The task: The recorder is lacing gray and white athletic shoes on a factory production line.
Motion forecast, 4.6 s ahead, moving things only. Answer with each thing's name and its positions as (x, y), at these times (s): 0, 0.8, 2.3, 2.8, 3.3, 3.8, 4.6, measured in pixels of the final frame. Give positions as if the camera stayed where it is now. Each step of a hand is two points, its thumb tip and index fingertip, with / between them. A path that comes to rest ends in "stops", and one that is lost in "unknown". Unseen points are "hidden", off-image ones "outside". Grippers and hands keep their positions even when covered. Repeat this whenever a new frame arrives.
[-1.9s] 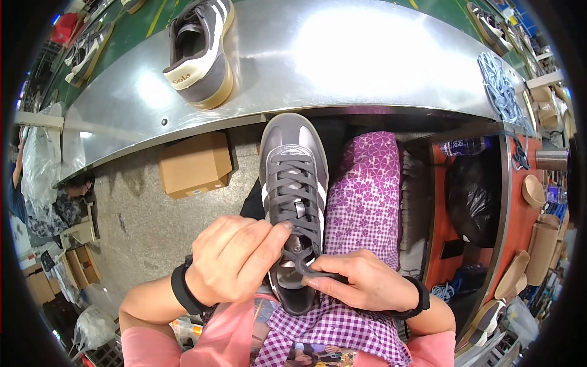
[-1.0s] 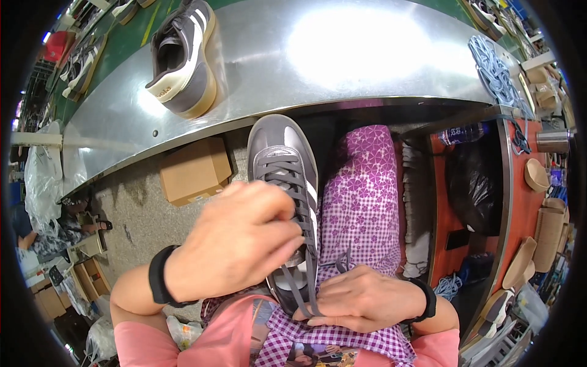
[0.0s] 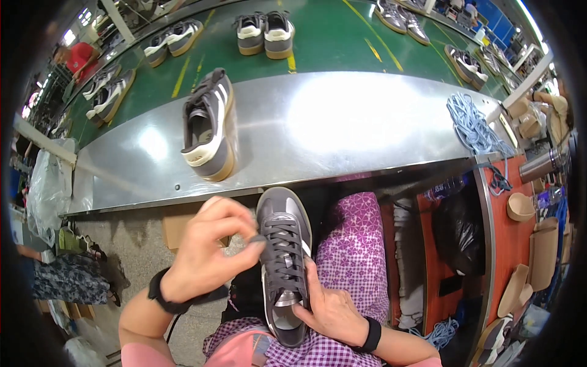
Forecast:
gray and white sneaker: (209, 126) (206, 143) (358, 32) stops
gray and white sneaker: (284, 263) (249, 144) (389, 41) stops
gray and white sneaker: (249, 34) (249, 34) (258, 18) (252, 105) (242, 140) (256, 254) (281, 263)
gray and white sneaker: (279, 35) (279, 35) (290, 32) (316, 124) stops
left hand: (258, 253)/(251, 247) (241, 232)/(235, 180) (289, 62)/(277, 45) (275, 163)/(272, 118) (227, 156)/(227, 126) (257, 301)/(249, 266) (269, 278)/(261, 236)
right hand: (298, 306)/(313, 260) (266, 166)/(277, 136) (381, 133)/(393, 116) (380, 129)/(393, 114) (376, 148)/(384, 134) (274, 297)/(278, 254) (298, 269)/(303, 227)

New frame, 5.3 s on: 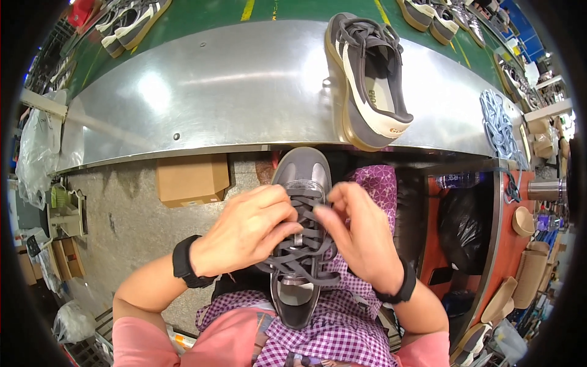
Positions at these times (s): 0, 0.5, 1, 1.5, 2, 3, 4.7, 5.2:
left hand: (293, 230)/(288, 218) (285, 246)/(270, 228) (286, 252)/(266, 241) (267, 257)/(254, 256) (284, 275)/(271, 264) (270, 314)/(259, 298) (296, 304)/(297, 289) (269, 269)/(265, 258)
right hand: (319, 216)/(334, 204) (319, 235)/(330, 233) (312, 256)/(333, 244) (331, 255)/(341, 256) (311, 268)/(318, 252) (331, 327)/(336, 312) (350, 275)/(347, 268) (313, 321)/(318, 309)

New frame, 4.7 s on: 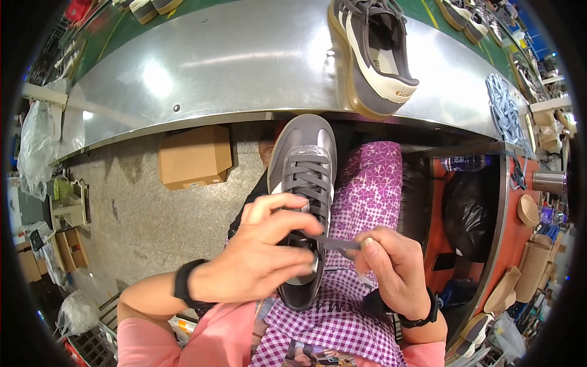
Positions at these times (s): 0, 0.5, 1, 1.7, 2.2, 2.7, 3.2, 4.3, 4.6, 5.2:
gray and white sneaker: (303, 211) (304, 211) (308, 210) (310, 206) (301, 182) (270, 186) (207, 56) (201, 53) stops
gray and white sneaker: (374, 55) (374, 55) (374, 55) (374, 55) (374, 55) (374, 55) (374, 55) (299, 211) (302, 211) (304, 208)
left hand: (300, 281)/(302, 264) (273, 243)/(270, 231) (284, 254)/(280, 242) (299, 311)/(301, 302) (282, 252)/(278, 241) (286, 249)/(263, 180) (183, 60)/(170, 29) (283, 265)/(266, 202) (281, 261)/(283, 240) (283, 259)/(286, 236)
right hand: (359, 250)/(355, 243) (319, 299)/(325, 285) (475, 322)/(482, 319) (326, 316)/(323, 281) (296, 247)/(306, 229) (286, 247)/(310, 200) (421, 68)/(421, 58) (309, 267)/(329, 220) (329, 259)/(339, 209) (329, 279)/(326, 269)

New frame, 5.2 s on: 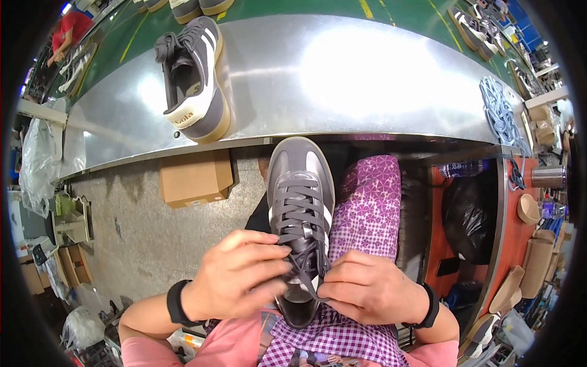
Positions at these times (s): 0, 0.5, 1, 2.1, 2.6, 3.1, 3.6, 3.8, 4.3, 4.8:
left hand: (283, 278)/(284, 256) (283, 225)/(282, 212) (282, 238)/(282, 222) (294, 290)/(304, 281) (282, 287)/(288, 286) (285, 268)/(272, 252) (271, 310)/(264, 305) (272, 293)/(256, 288) (276, 260)/(271, 242) (296, 288)/(284, 274)
right hand: (327, 294)/(323, 285) (318, 275)/(317, 261) (324, 228)/(324, 219) (334, 229)/(336, 223) (343, 249)/(337, 233) (343, 249)/(332, 230) (340, 256)/(334, 237) (330, 258)/(333, 243) (337, 277)/(333, 271) (330, 277)/(325, 258)

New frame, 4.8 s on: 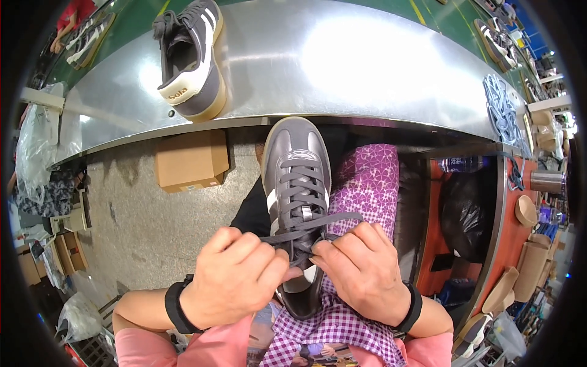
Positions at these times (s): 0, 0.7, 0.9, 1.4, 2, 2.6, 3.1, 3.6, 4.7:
gray and white sneaker: (191, 60) (191, 60) (191, 60) (191, 60) (191, 60) (191, 60) (191, 60) (191, 60) (192, 48)
gray and white sneaker: (297, 217) (297, 217) (295, 218) (296, 217) (296, 217) (314, 216) (295, 188) (280, 168) (333, 159)
left hand: (287, 276)/(275, 261) (244, 293)/(235, 269) (282, 284)/(278, 258) (257, 310)/(246, 286) (265, 282)/(266, 261) (299, 282)/(329, 240) (303, 300)/(304, 290) (280, 234)/(276, 223) (215, 100)/(214, 48)
right hand: (322, 266)/(318, 246) (354, 278)/(348, 274) (363, 258)/(356, 244) (314, 275)/(314, 246) (287, 275)/(293, 266) (482, 350)/(477, 342) (323, 307)/(316, 273) (318, 239)/(325, 238) (362, 206)/(387, 151)

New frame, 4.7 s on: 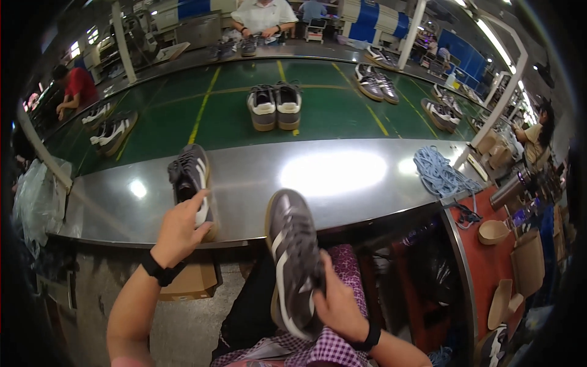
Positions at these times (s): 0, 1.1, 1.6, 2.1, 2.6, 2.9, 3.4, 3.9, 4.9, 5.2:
gray and white sneaker: (192, 188) (192, 118) (192, 118) (192, 118) (192, 118) (192, 118) (192, 118) (192, 118) hidden hidden
gray and white sneaker: (294, 263) (217, 107) (217, 107) (217, 107) (217, 107) (217, 107) (217, 107) (217, 107) hidden hidden
gray and white sneaker: (262, 106) (262, 106) (291, 94) (266, 172) (243, 191) (251, 192) (249, 281) (265, 305) (262, 301) (262, 301)
gray and white sneaker: (288, 105) (288, 105) (311, 102) (309, 188) stops
left hand: (207, 226)/(205, 190) (259, 117)/(259, 94) (295, 121)/(286, 109) (250, 227)/(248, 200) (224, 196)/(223, 178) (221, 199)/(223, 183) (240, 316)/(235, 294) (250, 340)/(233, 294) (246, 309)/(252, 298) (246, 311)/(243, 298)
right hand: (318, 291)/(326, 249) (367, 188)/(373, 178) (361, 185)/(367, 175) (361, 185)/(367, 174) (349, 188)/(357, 177) (270, 230)/(280, 198) (259, 324)/(272, 284) (289, 333)/(289, 298) (289, 306)/(289, 301) (288, 310)/(297, 303)

